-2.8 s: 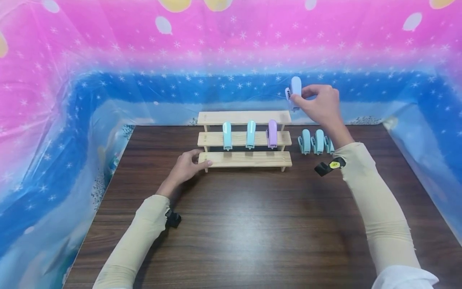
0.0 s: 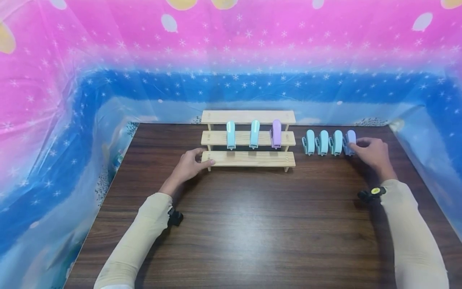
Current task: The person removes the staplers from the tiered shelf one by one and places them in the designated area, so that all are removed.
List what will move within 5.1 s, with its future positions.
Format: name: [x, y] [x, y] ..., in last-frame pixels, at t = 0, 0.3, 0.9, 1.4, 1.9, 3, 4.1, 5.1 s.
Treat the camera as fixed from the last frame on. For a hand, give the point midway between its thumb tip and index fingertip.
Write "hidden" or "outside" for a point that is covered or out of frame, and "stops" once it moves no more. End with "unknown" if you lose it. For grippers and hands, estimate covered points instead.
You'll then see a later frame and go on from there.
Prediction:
pink-purple stapler: [276, 133] [276, 133] [276, 133] [276, 133] [276, 133] [276, 133] [276, 133] [288, 127]
right hand: [343, 142] [343, 143] [348, 134] [341, 121] [314, 124] [272, 132] [270, 134] [282, 128]

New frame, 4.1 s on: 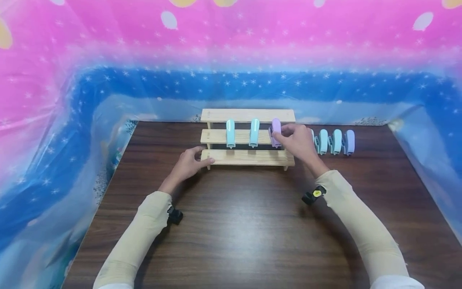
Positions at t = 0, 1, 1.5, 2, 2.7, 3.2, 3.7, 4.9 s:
pink-purple stapler: [276, 132] [288, 126] [302, 120] [329, 115] [363, 116] [373, 123] hidden [363, 142]
right hand: [270, 133] [282, 127] [295, 121] [320, 116] [353, 118] [364, 126] unknown

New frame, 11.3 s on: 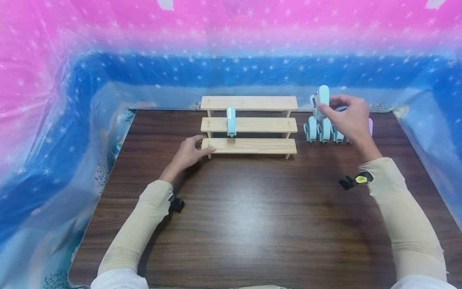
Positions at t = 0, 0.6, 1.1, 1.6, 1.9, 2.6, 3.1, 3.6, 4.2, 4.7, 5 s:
mint-blue stapler: [321, 102] [355, 103] [376, 109] [388, 115] [389, 121] [382, 131] [382, 132] [382, 132] [383, 136] stops
right hand: [312, 106] [345, 107] [365, 113] [376, 118] [377, 123] [373, 133] [373, 133] [375, 129] [374, 116] [359, 109] [347, 107]

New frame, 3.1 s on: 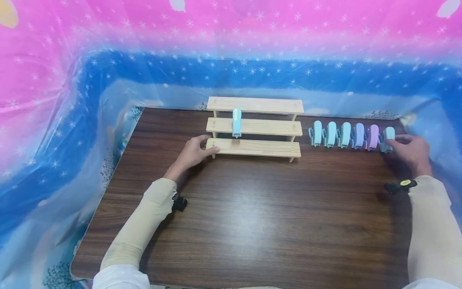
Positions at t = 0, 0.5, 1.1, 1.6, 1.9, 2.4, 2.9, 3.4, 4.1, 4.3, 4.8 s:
right hand: [378, 140] [381, 135] [381, 122] [365, 114] [353, 112] [321, 111] [289, 113] [264, 117] [240, 123] [237, 125] [232, 128]

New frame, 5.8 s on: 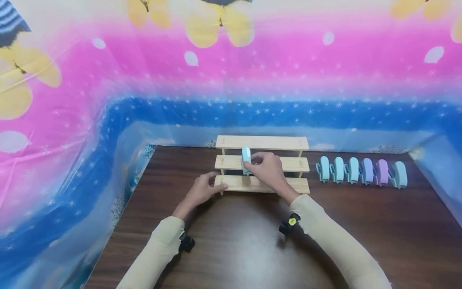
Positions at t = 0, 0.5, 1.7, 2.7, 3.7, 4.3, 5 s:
mint-blue stapler: [246, 161] [252, 160] [304, 145] [361, 146] [409, 152] [422, 158] [419, 170]
right hand: [241, 161] [247, 161] [296, 146] [352, 148] [400, 155] [416, 161] [413, 171]

